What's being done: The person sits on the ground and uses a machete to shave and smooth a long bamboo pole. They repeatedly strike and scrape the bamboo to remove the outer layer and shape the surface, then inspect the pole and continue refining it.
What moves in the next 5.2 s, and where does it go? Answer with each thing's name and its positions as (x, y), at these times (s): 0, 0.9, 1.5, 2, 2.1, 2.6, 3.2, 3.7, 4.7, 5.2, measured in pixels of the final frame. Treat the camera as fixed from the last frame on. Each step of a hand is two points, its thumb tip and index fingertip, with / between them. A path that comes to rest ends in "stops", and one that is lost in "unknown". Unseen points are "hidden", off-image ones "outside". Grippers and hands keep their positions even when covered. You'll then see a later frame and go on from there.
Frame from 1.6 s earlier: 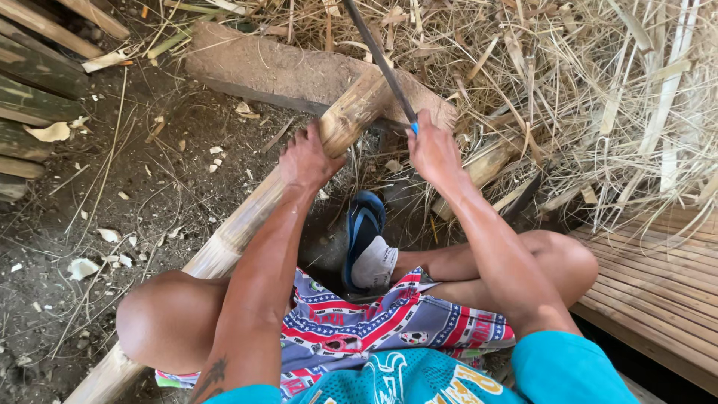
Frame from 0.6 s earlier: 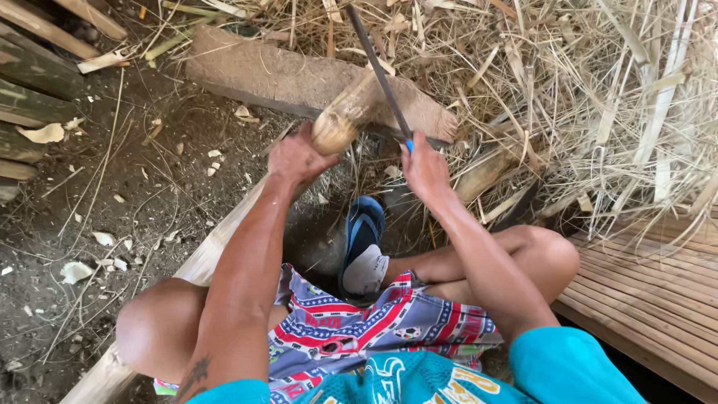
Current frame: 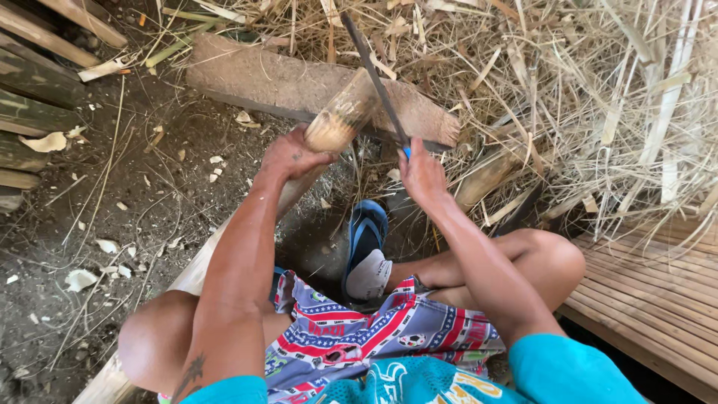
long bamboo pole: (213, 249) (273, 217) (227, 240) (212, 248) (210, 249) (200, 255) (216, 251) (210, 252) (197, 257) (213, 245)
long machete with blue handle: (378, 88) (364, 60) (374, 83) (372, 100) (368, 83) (368, 92) (353, 71) (350, 67) (355, 76) (345, 66)
left hand: (336, 161)/(311, 132) (334, 165)/(330, 144) (345, 164)/(314, 120) (338, 162)/(313, 123) (340, 163)/(318, 122) (333, 160)/(320, 125) (343, 165)/(313, 114) (342, 157)/(311, 123) (337, 148)/(321, 115) (344, 162)/(313, 114)
right hand: (399, 148)/(410, 137) (382, 117)/(395, 108) (396, 154)/(408, 147) (394, 161)/(406, 154) (391, 150)/(401, 142) (388, 155)/(399, 147) (371, 127)/(382, 118) (363, 120)/(375, 113) (376, 143)/(388, 136) (368, 127)/(379, 119)

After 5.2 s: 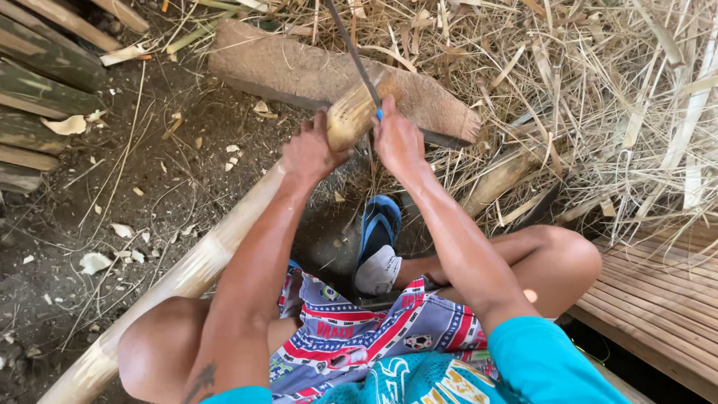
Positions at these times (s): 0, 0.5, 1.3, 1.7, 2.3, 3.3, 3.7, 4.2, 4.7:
long bamboo pole: (224, 239) (220, 242) (192, 251) (195, 244) (188, 249) (219, 72) stops
long machete with blue handle: (356, 58) (354, 67) (356, 106) (343, 57) (366, 52) (688, 155) (659, 161) stops
knife with blue and black handle: (540, 209) (540, 209) (540, 209) (540, 209) (540, 209) (519, 167) (515, 158) (622, 186) outside
left hand: (352, 156)/(321, 109) (348, 149)/(317, 110) (325, 141)/(314, 107) (331, 144)/(309, 101) (324, 127)/(303, 88) (582, 151)/(593, 128) (582, 149)/(590, 134) (569, 196)/(625, 193) (645, 92)/(681, 59)
right hand: (377, 121)/(388, 113) (372, 122)/(384, 116) (380, 166)/(392, 155) (359, 124)/(373, 116) (364, 107)/(377, 100) (513, 149)/(533, 152) (475, 171)/(496, 169) (562, 162)/(571, 154) (470, 103)/(471, 97)

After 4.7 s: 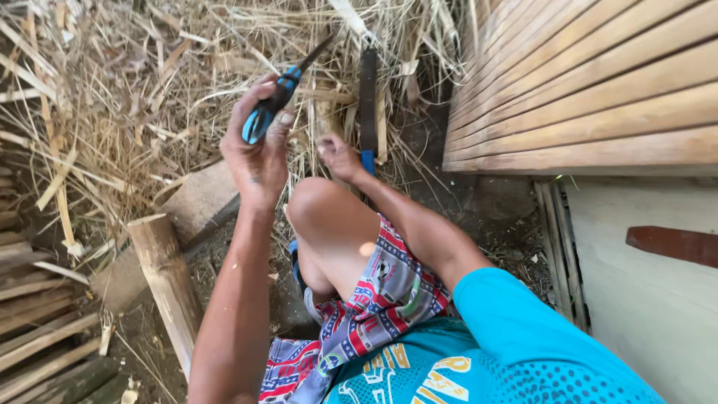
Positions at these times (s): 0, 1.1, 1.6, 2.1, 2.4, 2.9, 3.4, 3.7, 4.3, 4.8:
knife with blue and black handle: (286, 81) (260, 131) (266, 178) (276, 166) (269, 170) (255, 191) (92, 238) (68, 275) (77, 292) (61, 351)
short bamboo club: (328, 126) (378, 155) (344, 190) (344, 190) (344, 190) (398, 147) (295, 87) (208, 187) (248, 226) (248, 202)
left hand: (294, 117)/(278, 92) (260, 142)/(237, 114) (262, 174)/(242, 151) (268, 173)/(250, 151) (264, 174)/(246, 154) (247, 175)/(221, 146) (96, 218)/(59, 194) (81, 262)/(55, 253) (47, 294)/(38, 288) (34, 356)/(51, 339)
right hand: (325, 146)/(324, 142) (405, 158)/(381, 163) (410, 194)/(412, 190) (368, 217)/(379, 210) (366, 236)/(383, 195) (413, 129)/(377, 128) (349, 82)/(267, 66) (231, 161)/(218, 168) (238, 230)/(241, 230) (251, 224)/(256, 219)

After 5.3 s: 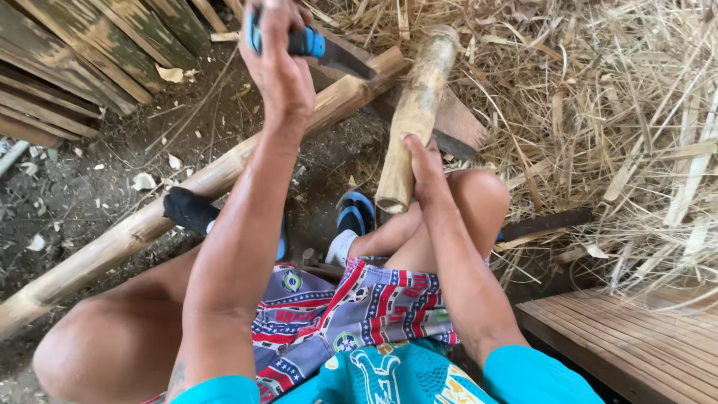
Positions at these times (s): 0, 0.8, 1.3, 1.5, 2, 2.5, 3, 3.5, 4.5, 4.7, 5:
knife with blue and black handle: (314, 44) (313, 42) (317, 41) (318, 40) (309, 68) (304, 63) (276, 57) (240, 59) (201, 90) (258, 65) (242, 61)
short bamboo club: (417, 118) (408, 107) (402, 108) (402, 106) (474, 45) (478, 47) (473, 49) (366, 73) (271, 132) (294, 140) (435, 38)
left hand: (275, 9)/(284, 19) (338, 35)/(338, 35) (345, 33)/(346, 35) (345, 32)/(344, 37) (334, 60)/(334, 64) (317, 71)/(317, 77) (254, 57)/(267, 69) (261, 48)/(273, 54) (230, 69)/(235, 82) (281, 47)/(280, 67) (205, 24)/(213, 40)
right hand: (405, 135)/(409, 132) (399, 146)/(416, 126) (398, 149)/(431, 121) (396, 145)/(427, 117) (448, 58)/(504, 28) (447, 53)/(501, 36) (448, 56)/(493, 30) (359, 119)/(386, 70) (280, 173)/(296, 130) (293, 169)/(313, 127) (410, 68)/(448, 60)

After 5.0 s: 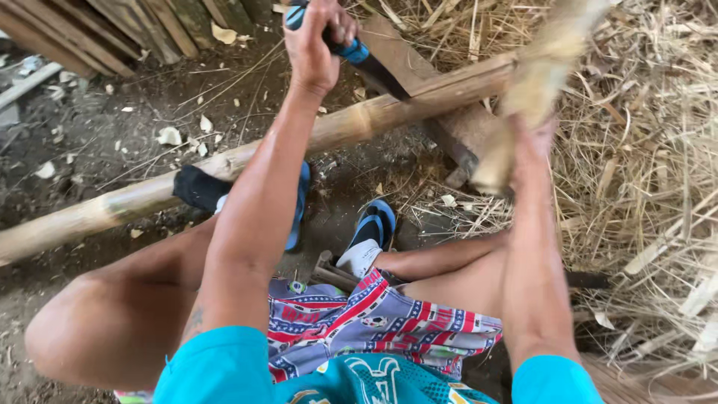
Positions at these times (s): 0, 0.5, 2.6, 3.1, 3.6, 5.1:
knife with blue and black handle: (353, 52) (364, 68) (361, 59) (280, 67) (228, 76) hidden
short bamboo club: (538, 84) (406, 116) (387, 132) (436, 99) (448, 93) (515, 97)
left hand: (331, 1)/(331, 20) (381, 10)/(379, 29) (361, 3)/(360, 28) (247, 17)/(252, 35) (167, 25)/(182, 50) unknown
right hand: (507, 109)/(542, 109) (407, 153)/(429, 134) (393, 156)/(411, 131) (400, 139)/(412, 129) (418, 126)/(426, 119) (504, 125)/(521, 111)

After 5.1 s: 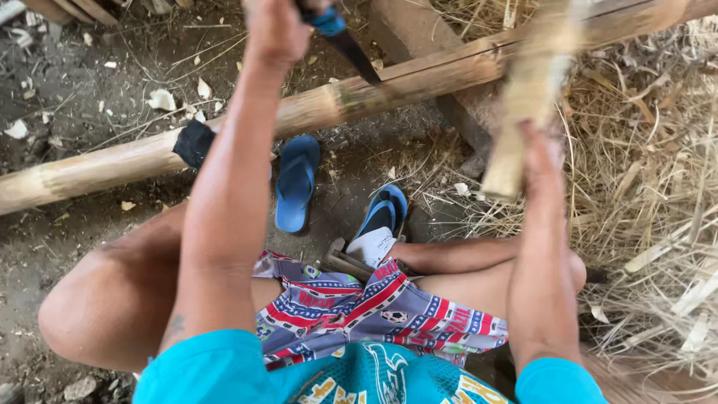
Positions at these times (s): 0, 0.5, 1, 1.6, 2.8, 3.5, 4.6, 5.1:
knife with blue and black handle: hidden hidden (269, 45) (395, 35) hidden (271, 55) outside (343, 40)
short bamboo club: (533, 90) (375, 100) (316, 120) (397, 112) (459, 79) (319, 120) (479, 101) (636, 71)
right hand: (518, 121)/(537, 105) (378, 148)/(399, 116) (318, 153)/(333, 122) (378, 144)/(415, 109) (442, 116)/(467, 94) (322, 155)/(340, 123) (503, 110)/(513, 99) (583, 82)/(609, 77)

